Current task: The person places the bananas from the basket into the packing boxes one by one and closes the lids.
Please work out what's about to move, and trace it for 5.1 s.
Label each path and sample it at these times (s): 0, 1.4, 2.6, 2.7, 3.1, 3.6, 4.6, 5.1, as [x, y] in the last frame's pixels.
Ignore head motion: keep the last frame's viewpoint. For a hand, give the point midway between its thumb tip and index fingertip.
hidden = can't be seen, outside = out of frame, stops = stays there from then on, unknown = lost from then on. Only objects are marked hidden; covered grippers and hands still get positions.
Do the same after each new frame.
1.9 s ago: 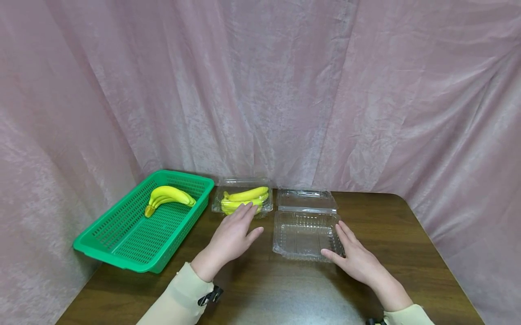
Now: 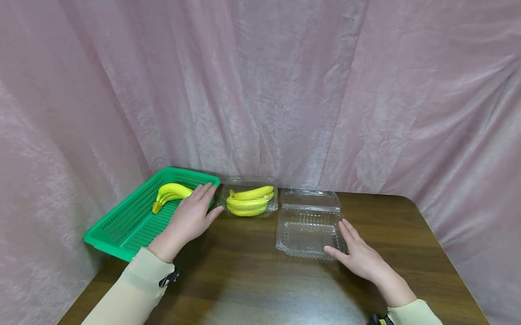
bunch of yellow bananas: [173, 191] [173, 191] [173, 191] [173, 191] [173, 191] [184, 192] [186, 193] [184, 197]
left hand: [217, 196] [184, 183] [180, 181] [180, 181] [180, 184] [180, 187] [181, 192] [179, 193]

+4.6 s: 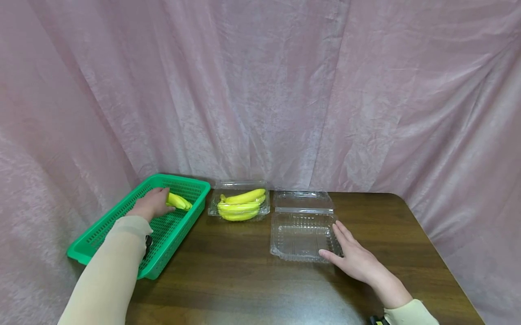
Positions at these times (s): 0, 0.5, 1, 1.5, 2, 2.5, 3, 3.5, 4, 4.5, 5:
bunch of yellow bananas: [173, 200] [171, 203] [170, 204] [167, 207] [166, 208] [166, 208] [168, 207] [168, 206] [168, 206] [162, 201] [159, 193]
left hand: [170, 199] [169, 200] [168, 204] [163, 206] [162, 209] [161, 208] [163, 208] [165, 208] [163, 206] [156, 202] [153, 194]

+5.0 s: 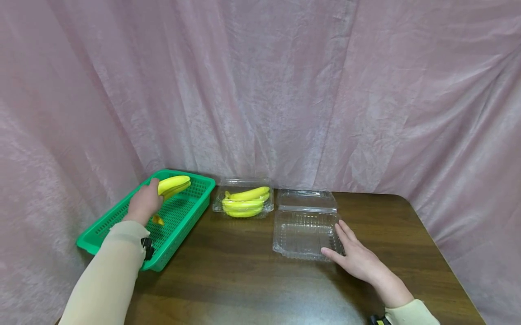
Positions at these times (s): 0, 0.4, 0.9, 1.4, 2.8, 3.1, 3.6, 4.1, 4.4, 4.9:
bunch of yellow bananas: [165, 188] [166, 184] [168, 180] [174, 177] [211, 174] [219, 176] [237, 178] [255, 183] [266, 187] [282, 192]
left hand: [160, 189] [161, 183] [165, 180] [171, 177] [207, 175] [216, 177] [233, 178] [252, 185] [262, 188] [277, 193]

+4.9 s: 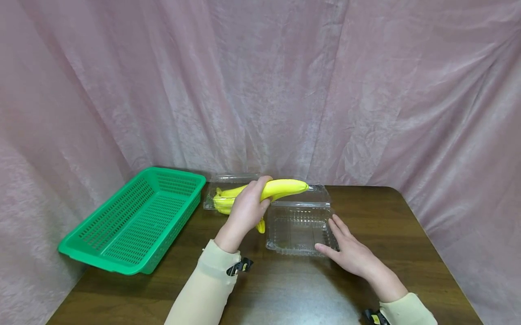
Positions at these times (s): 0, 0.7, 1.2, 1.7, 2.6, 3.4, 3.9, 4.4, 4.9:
bunch of yellow bananas: [274, 189] [289, 197] [293, 205] [296, 210] [299, 216] [301, 218] [303, 220] stops
left hand: [270, 190] [284, 197] [287, 203] [290, 208] [291, 212] [293, 214] [301, 219] [302, 212] [293, 202]

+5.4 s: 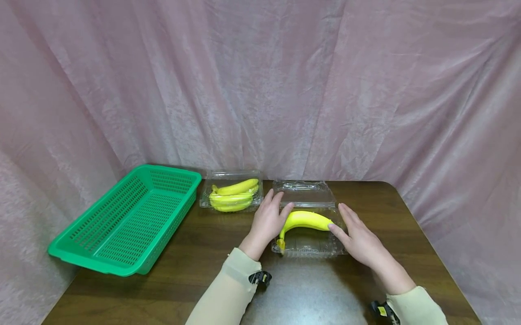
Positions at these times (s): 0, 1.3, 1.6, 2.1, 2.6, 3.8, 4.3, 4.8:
right hand: [331, 213] [329, 202] [328, 201] [327, 201] [328, 199] [332, 196] stops

